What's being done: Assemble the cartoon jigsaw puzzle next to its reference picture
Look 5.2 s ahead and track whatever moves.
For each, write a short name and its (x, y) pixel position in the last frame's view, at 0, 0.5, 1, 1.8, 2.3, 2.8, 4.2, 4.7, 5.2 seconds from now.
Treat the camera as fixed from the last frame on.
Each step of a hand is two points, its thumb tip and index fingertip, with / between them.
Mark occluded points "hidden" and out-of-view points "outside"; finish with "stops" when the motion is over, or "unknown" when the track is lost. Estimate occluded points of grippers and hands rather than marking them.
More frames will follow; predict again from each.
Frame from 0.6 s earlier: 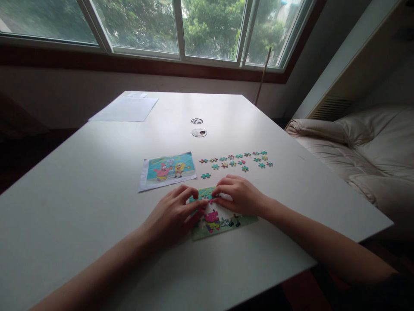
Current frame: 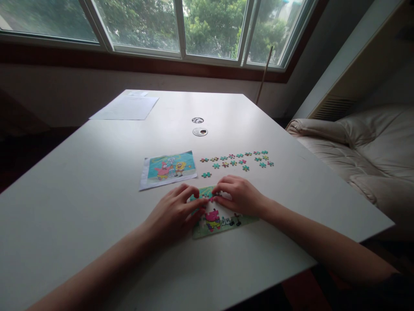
left hand: (202, 208)/(209, 202) (202, 207)/(210, 202) (202, 208)/(210, 203) (196, 201)/(203, 200) (194, 206)/(201, 207) (193, 207)/(200, 209) (194, 206)/(203, 202) stops
right hand: (216, 198)/(214, 196) (216, 200)/(215, 197) (216, 201)/(216, 196) (216, 202)/(212, 201) (212, 203)/(208, 200) (212, 202)/(210, 199) (213, 201)/(209, 201) (233, 196)/(227, 189) (248, 206)/(235, 184)

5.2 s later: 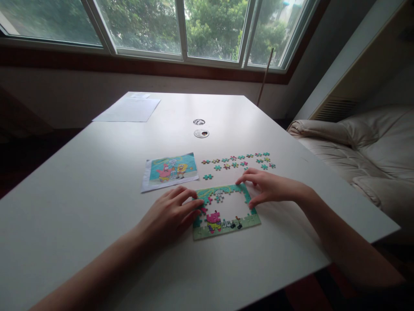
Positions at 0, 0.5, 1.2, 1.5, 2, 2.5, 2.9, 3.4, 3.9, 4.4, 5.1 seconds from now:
pink jigsaw piece: (234, 158) (234, 158) (234, 158) (234, 157) (231, 162) (214, 196) (210, 197) (211, 198) (215, 211) stops
left hand: (196, 209)/(205, 205) (196, 209)/(205, 204) (195, 208)/(203, 204) (195, 208)/(203, 204) (196, 206)/(203, 204) (207, 205)/(210, 205) (205, 198)/(205, 203) (204, 200)/(205, 204) (201, 214)/(211, 210) (204, 220)/(215, 212) (201, 219)/(211, 211)
right hand: (250, 208)/(236, 186) (250, 206)/(237, 186) (244, 158)/(240, 157) (235, 161)/(233, 158) (233, 167)/(228, 164) (216, 197)/(219, 195) (214, 200)/(214, 197) (219, 198)/(219, 199) (221, 209)/(220, 210) (221, 207)/(222, 210) (222, 203)/(222, 204)

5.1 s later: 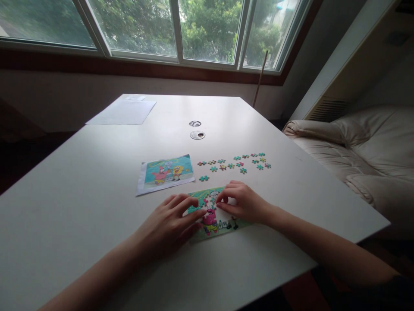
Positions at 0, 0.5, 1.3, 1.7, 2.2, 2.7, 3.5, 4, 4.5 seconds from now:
pink and turquoise jigsaw piece: (268, 166) (268, 166) (268, 166) (268, 165) (269, 165) (270, 167) (225, 193) (224, 197) (220, 214)
left hand: (198, 221)/(207, 213) (185, 212)/(193, 206) (189, 223)/(202, 219) (189, 225)/(202, 217) (188, 225)/(201, 217) (188, 225)/(201, 217) (189, 223)/(202, 216) (194, 219)/(203, 215) (199, 234)/(210, 225)
right hand: (219, 204)/(219, 205) (241, 182)/(241, 183) (242, 187)/(241, 186) (253, 169)/(252, 171) (272, 165)/(270, 163) (269, 170)/(273, 168) (229, 195)/(228, 190) (227, 198)/(225, 194) (226, 219)/(221, 218)

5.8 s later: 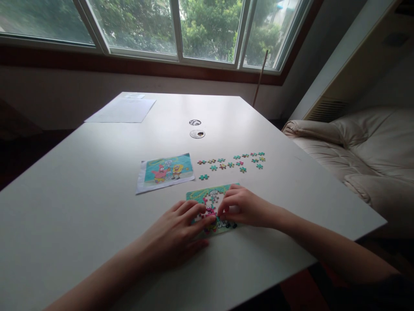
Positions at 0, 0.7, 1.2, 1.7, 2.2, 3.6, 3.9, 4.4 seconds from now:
pink-tipped jigsaw piece: (254, 155) (254, 155) (254, 155) (254, 154) (245, 153) (204, 203) (214, 196) (216, 197)
left hand: (205, 238)/(217, 220) (189, 219)/(198, 214) (189, 220)/(197, 217) (189, 221)/(196, 217) (189, 221)/(197, 217) (189, 220)/(196, 217) (191, 224)/(197, 217) (194, 220)/(204, 214)
right hand: (221, 218)/(220, 218) (246, 184)/(244, 181) (262, 154)/(260, 154) (255, 156)/(255, 156) (248, 156)/(246, 154) (203, 204)/(200, 206) (217, 195)/(215, 198) (220, 196)/(218, 198)

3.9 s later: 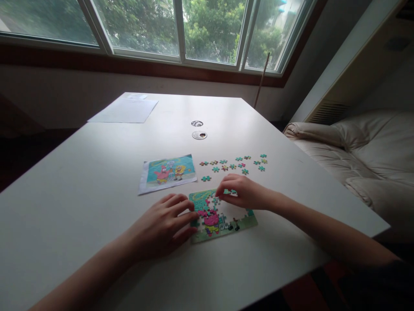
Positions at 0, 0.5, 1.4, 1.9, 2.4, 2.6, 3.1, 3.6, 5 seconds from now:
pink-tipped jigsaw piece: (218, 199) (220, 199) (208, 208) (213, 199) (210, 200) (209, 201) stops
left hand: (193, 226)/(200, 219) (197, 222)/(207, 216) (194, 223)/(201, 222) (200, 236)/(212, 219) (205, 238)/(217, 221) (206, 235)/(218, 222) (212, 233)/(217, 222) (212, 232)/(217, 222) (190, 222)/(198, 214)
right hand: (219, 197)/(217, 200) (223, 198)/(221, 200) (208, 222)/(204, 210) (212, 197)/(211, 195) (210, 199)/(209, 199) (209, 201)/(208, 199) (217, 195)/(214, 193) (212, 197)/(213, 195) (285, 158)/(278, 161)

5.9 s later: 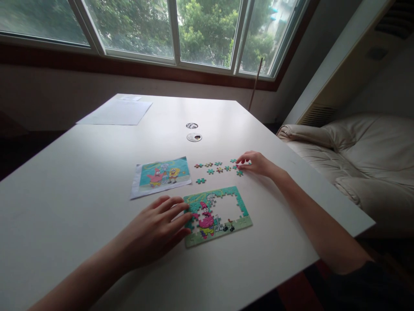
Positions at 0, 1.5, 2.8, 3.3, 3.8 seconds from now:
magenta and teal jigsaw piece: (237, 166) (198, 200) (201, 199) (199, 202) (197, 201)
left hand: (186, 226)/(194, 218) (194, 204)/(193, 208) (194, 202)/(194, 206) stops
right hand: (238, 167)/(237, 165) (202, 207)/(198, 198) (204, 198)/(206, 199) (204, 207)/(206, 207) (203, 207)/(204, 204)

